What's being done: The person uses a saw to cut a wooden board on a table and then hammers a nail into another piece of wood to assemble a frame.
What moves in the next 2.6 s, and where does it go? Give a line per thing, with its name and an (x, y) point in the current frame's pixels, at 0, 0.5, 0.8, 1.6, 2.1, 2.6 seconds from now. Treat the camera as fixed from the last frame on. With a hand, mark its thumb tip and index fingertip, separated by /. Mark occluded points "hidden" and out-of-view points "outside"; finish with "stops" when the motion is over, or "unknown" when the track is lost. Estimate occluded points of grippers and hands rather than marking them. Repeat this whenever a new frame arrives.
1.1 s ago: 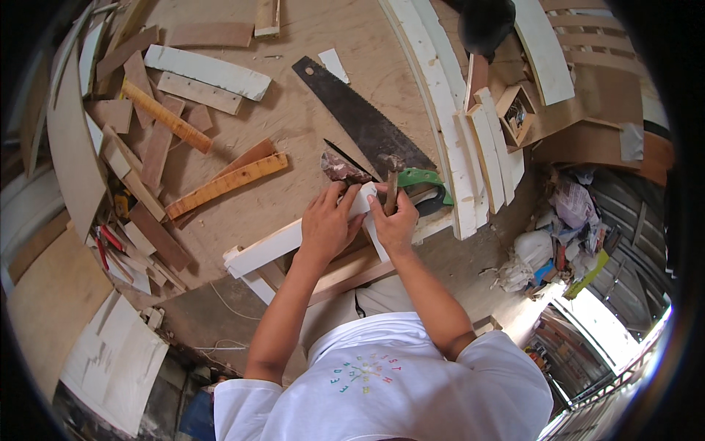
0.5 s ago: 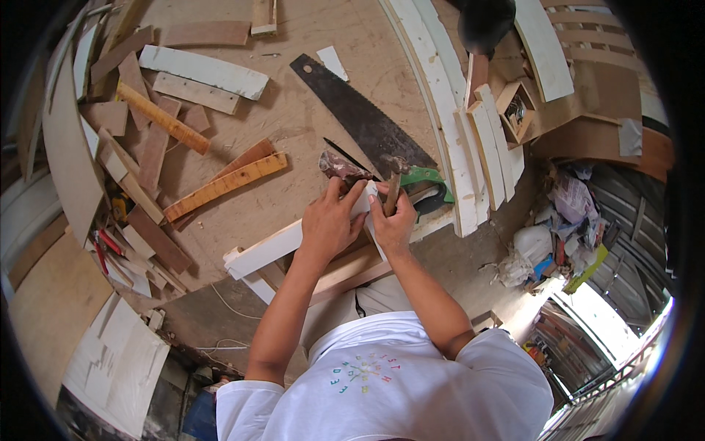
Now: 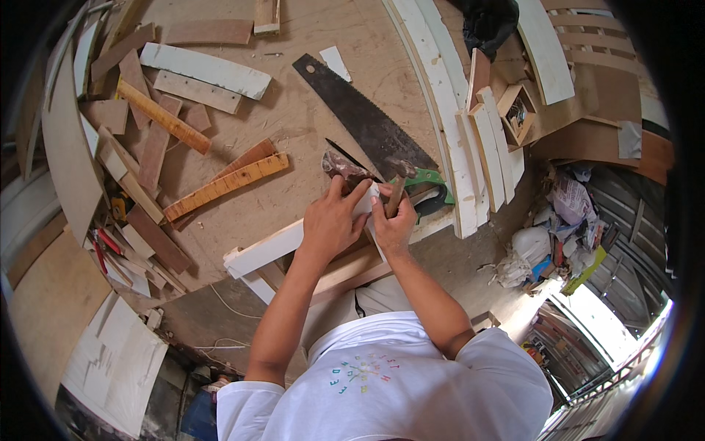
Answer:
hammer with wooden handle: (397, 192) (395, 192) (395, 190) (393, 187) (391, 189) (399, 207)
right hand: (375, 199)/(382, 191) (374, 198)/(381, 189) (374, 197)/(381, 188) (371, 195)/(379, 185) (368, 196)/(377, 183) (399, 221)/(407, 194)

